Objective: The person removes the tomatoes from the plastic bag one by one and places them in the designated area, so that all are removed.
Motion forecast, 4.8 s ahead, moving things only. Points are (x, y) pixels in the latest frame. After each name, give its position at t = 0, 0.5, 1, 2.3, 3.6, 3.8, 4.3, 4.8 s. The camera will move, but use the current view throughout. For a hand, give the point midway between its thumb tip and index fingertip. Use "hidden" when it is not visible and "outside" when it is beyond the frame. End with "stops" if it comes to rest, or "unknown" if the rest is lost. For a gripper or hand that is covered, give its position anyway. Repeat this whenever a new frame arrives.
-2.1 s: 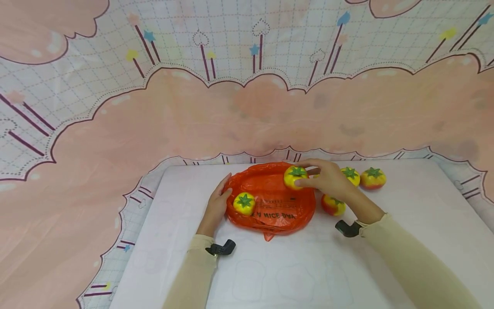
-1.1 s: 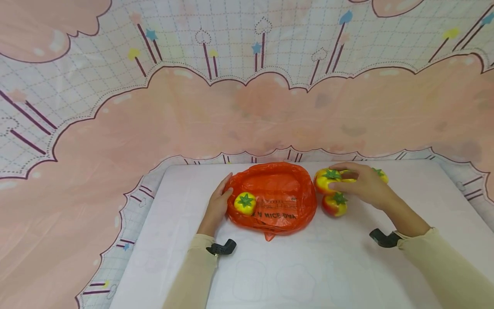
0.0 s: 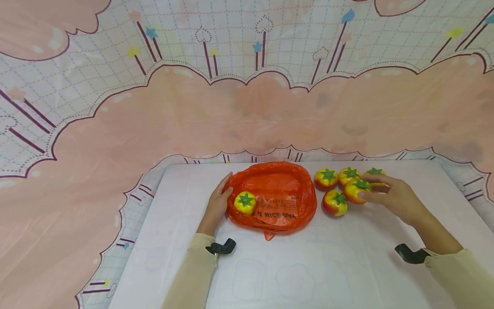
yellow-red tomato: (357, 191) (360, 196) (359, 200) stops
right hand: (353, 185) (356, 191) (353, 195) (353, 196) (350, 174) (343, 172) (321, 171) (302, 171)

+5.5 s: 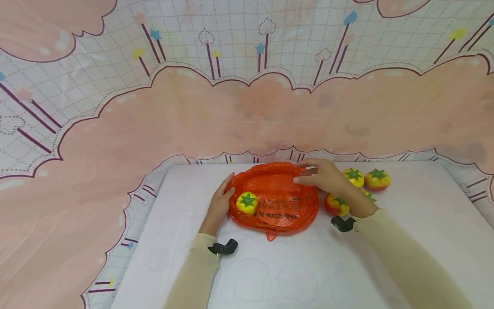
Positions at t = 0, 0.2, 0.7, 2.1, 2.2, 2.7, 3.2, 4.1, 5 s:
yellow-red tomato: (247, 204) (247, 204) (247, 204) (247, 204) (247, 204) (247, 204) (247, 204) (248, 203) (256, 197)
right hand: (289, 174) (285, 175) (275, 178) (246, 192) (245, 192) (239, 196) (238, 199) (241, 199) (250, 192)

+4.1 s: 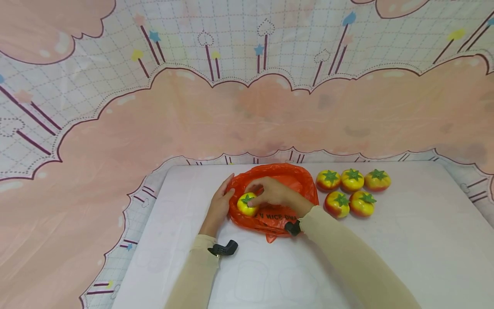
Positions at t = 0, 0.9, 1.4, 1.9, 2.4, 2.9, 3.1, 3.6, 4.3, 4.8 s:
yellow-red tomato: (248, 204) (256, 198) (264, 195) (271, 192) (279, 190) (288, 188) (293, 187) (308, 182) (332, 179) (355, 178)
right hand: (241, 200) (250, 193) (258, 190) (265, 187) (272, 185) (283, 182) (288, 181) (304, 177) (329, 174) (354, 171)

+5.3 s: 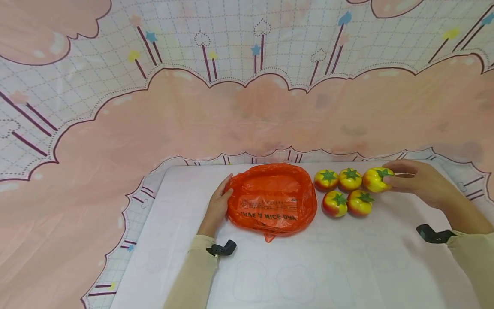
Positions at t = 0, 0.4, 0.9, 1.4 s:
yellow-red tomato: (378, 179) (389, 185) (388, 197) (385, 201)
right hand: (377, 174) (386, 178) (386, 190) (382, 194)

